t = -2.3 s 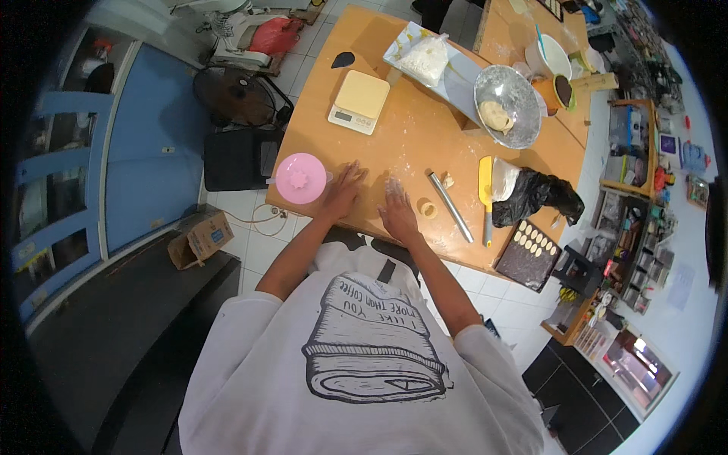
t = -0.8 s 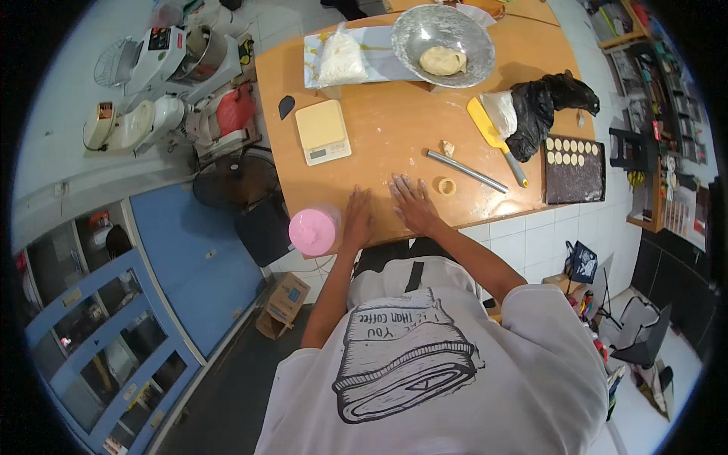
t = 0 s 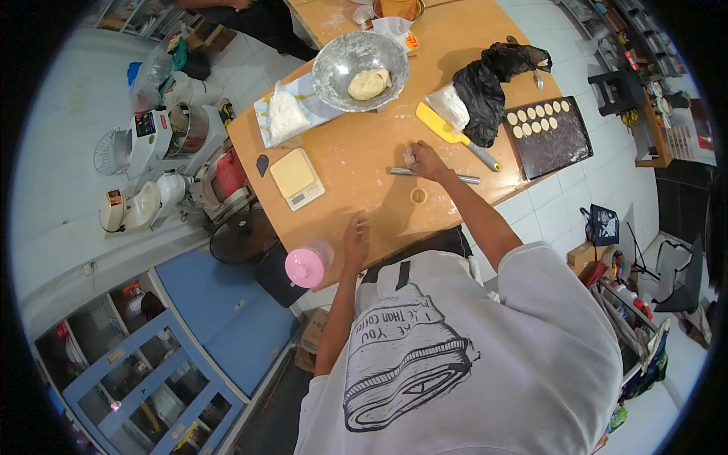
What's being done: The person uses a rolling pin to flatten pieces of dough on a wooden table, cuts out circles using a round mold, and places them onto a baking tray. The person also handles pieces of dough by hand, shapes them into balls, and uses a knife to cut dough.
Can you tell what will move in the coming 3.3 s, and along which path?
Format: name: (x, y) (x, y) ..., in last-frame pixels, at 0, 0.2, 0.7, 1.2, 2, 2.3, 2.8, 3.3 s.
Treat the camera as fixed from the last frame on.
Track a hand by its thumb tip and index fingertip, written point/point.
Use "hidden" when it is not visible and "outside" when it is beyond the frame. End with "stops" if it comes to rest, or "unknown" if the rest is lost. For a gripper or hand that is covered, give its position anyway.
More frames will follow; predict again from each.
small piece of dough: (409, 157) (414, 156) (425, 188) (434, 190) (454, 196) (450, 197) (445, 204) hidden
left hand: (367, 225)/(362, 210) (374, 211)/(376, 202) (386, 165)/(407, 148) (402, 153)/(419, 121) (390, 186)/(418, 140) (382, 191)/(416, 147) (395, 186)/(417, 159) (428, 187)/(431, 157)
right hand: (411, 163)/(409, 151) (414, 163)/(413, 154) (428, 196)/(417, 184) (421, 163)/(409, 118) (455, 155)/(431, 120) (454, 202)/(437, 186) (452, 212)/(438, 197) (436, 196)/(418, 159)

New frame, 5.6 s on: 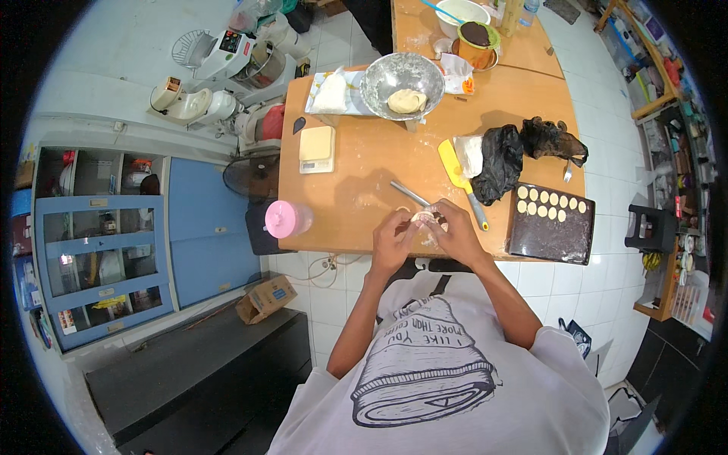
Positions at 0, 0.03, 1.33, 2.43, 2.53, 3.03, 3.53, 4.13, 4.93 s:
left hand: (416, 224)/(413, 216) (418, 225)/(415, 217) (414, 214)/(414, 215) (427, 227)/(423, 220) (422, 228)/(419, 225) (426, 236)/(421, 228) (421, 233)/(422, 224) (418, 230)/(420, 226) (418, 218)/(424, 215)
right hand: (428, 222)/(426, 209) (429, 222)/(427, 210) (430, 216)/(425, 203) (431, 222)/(429, 214) (431, 222)/(429, 214) (429, 227)/(428, 220) (432, 230)/(432, 221) (428, 243)/(423, 224) (434, 229)/(430, 216)

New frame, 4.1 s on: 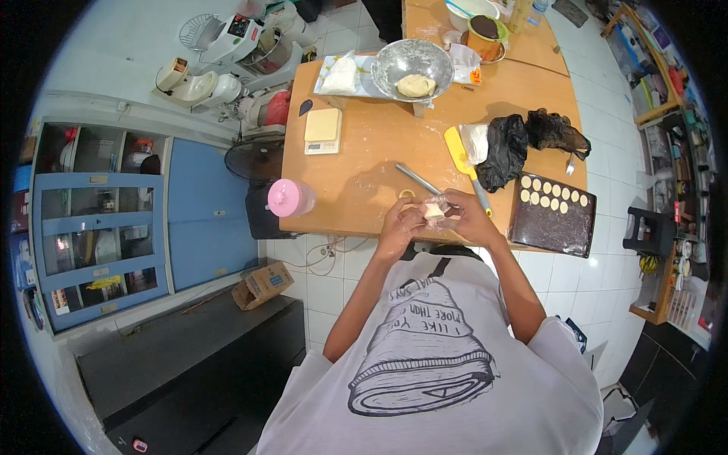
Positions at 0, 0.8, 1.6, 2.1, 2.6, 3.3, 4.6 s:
small piece of dough: (433, 210) (435, 202) (433, 187) (426, 187) (438, 194) (445, 199) (437, 184)
left hand: (424, 210)/(426, 207) (425, 198)/(430, 196) (431, 185)/(437, 179) (424, 182)/(428, 180) (440, 199)/(441, 193) (445, 206)/(441, 180) (430, 187)/(432, 180)
right hand: (435, 222)/(430, 204) (440, 210)/(437, 196) (439, 193)/(442, 184) (439, 197)/(440, 180) (439, 199)/(441, 188) (450, 203)/(448, 192) (439, 193)/(437, 182)

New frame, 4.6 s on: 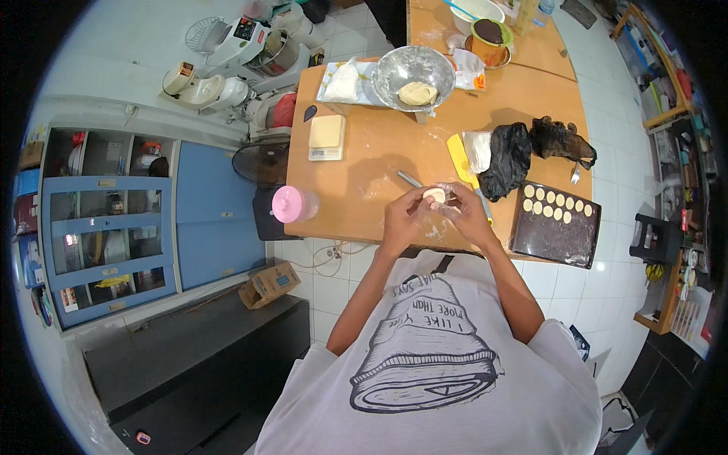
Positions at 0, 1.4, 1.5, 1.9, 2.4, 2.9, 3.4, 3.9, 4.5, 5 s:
small piece of dough: (435, 196) (428, 214) (424, 215) (400, 209) (367, 207) (354, 192) (358, 189) (355, 187) (352, 188) (353, 196)
left hand: (428, 199)/(430, 191) (426, 222)/(421, 197) (422, 222)/(415, 196) (399, 216)/(391, 201) (362, 209)/(362, 207) (352, 198)/(354, 187) (353, 199)/(355, 189) (348, 190)/(353, 183) (347, 191)/(350, 183) (347, 197)/(350, 189)
right hand: (436, 205)/(435, 193) (433, 218)/(431, 209) (429, 216)/(428, 208) (406, 210)/(404, 205) (372, 205)/(373, 197) (364, 184)/(368, 177) (362, 189)/(363, 187) (358, 193)/(360, 188) (355, 183)/(356, 180) (352, 191)/(354, 194)

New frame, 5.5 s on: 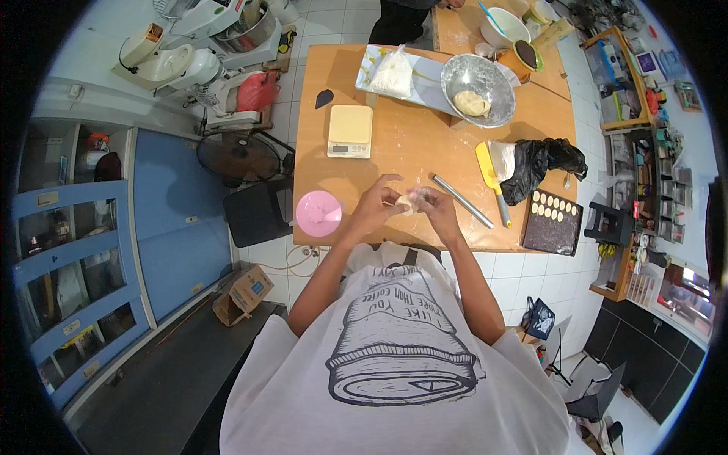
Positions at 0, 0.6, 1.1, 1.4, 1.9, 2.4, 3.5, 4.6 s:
small piece of dough: (406, 204) (414, 203) (414, 200) (417, 204) (411, 217) (399, 193) stops
left hand: (406, 206)/(401, 179) (413, 209)/(412, 206) (410, 192)/(410, 190) (411, 204)/(409, 193) (404, 214)/(402, 212) (393, 191)/(392, 188) (385, 207)/(383, 208) (409, 215)/(416, 195)
right hand: (419, 189)/(414, 189) (418, 197)/(416, 195) (417, 207)/(416, 201) (422, 201)/(420, 202) (420, 218)/(419, 214) (415, 206)/(413, 202) (412, 225)/(409, 213) (467, 218)/(471, 202)

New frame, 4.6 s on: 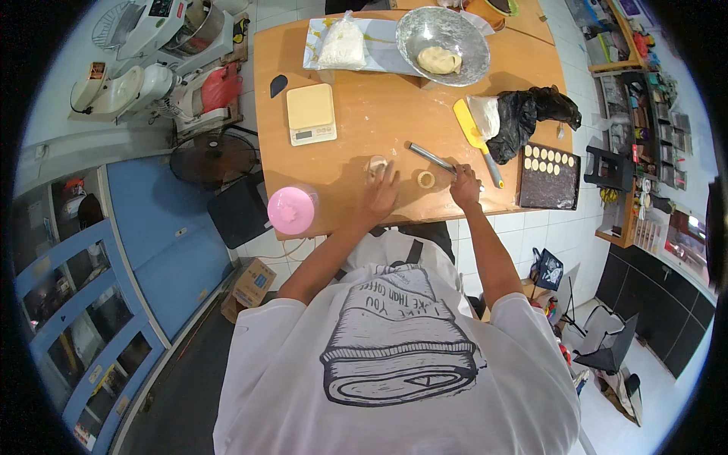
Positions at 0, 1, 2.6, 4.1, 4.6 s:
metal rolling pin: (447, 166) (423, 165) (395, 149) (390, 159) (392, 165)
left hand: (390, 189)/(394, 167) (387, 198)/(382, 171) (393, 193)/(386, 169) (356, 180)/(352, 161) (367, 188)/(354, 167)
right hand: (454, 182)/(457, 165) (432, 182)/(437, 172) (414, 161)/(410, 146) (395, 166)/(388, 150) (394, 172)/(384, 151)

